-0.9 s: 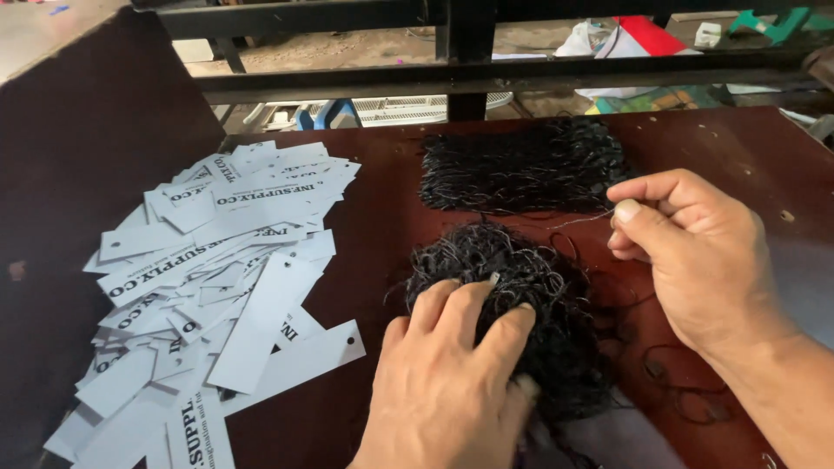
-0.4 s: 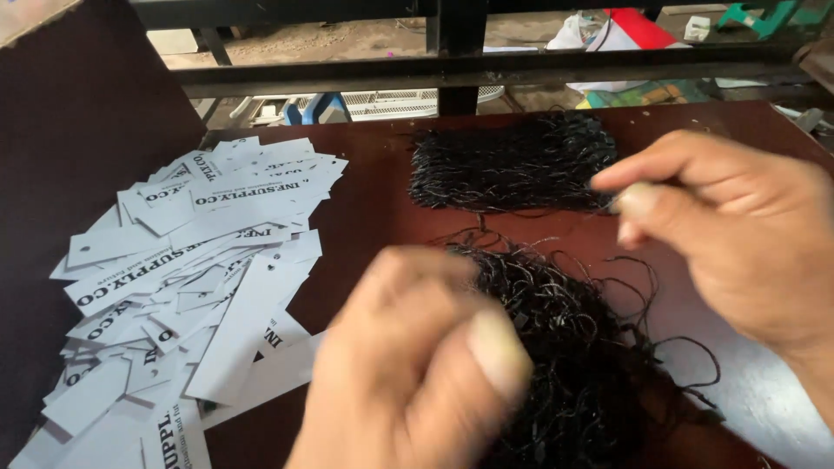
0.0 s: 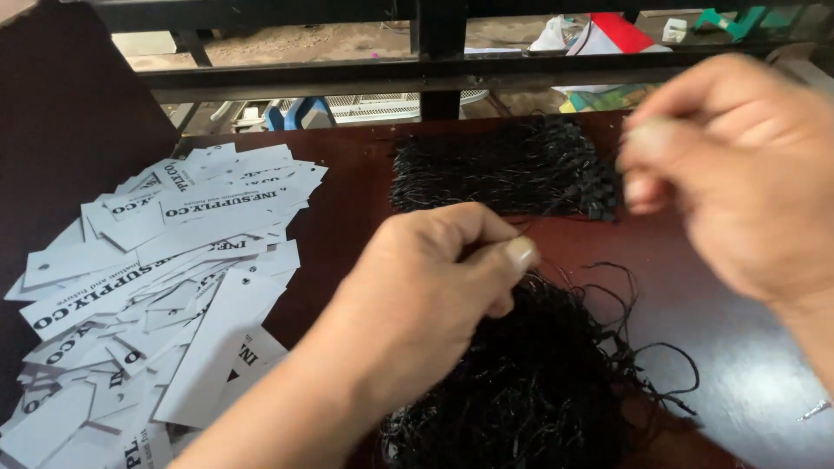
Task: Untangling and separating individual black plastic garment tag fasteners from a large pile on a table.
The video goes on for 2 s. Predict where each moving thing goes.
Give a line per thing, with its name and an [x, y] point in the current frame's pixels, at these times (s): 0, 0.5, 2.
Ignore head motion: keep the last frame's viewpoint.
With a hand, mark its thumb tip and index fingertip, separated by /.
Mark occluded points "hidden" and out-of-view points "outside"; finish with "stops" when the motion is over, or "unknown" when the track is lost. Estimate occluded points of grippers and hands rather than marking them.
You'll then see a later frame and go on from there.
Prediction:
single black tag fastener string: [573, 206] [519, 219] [505, 219]
left hand: [522, 251]/[522, 282] [413, 224]/[413, 255] [392, 213]/[400, 230]
right hand: [625, 144]/[636, 129] [640, 210]/[628, 216] [617, 199]/[615, 211]

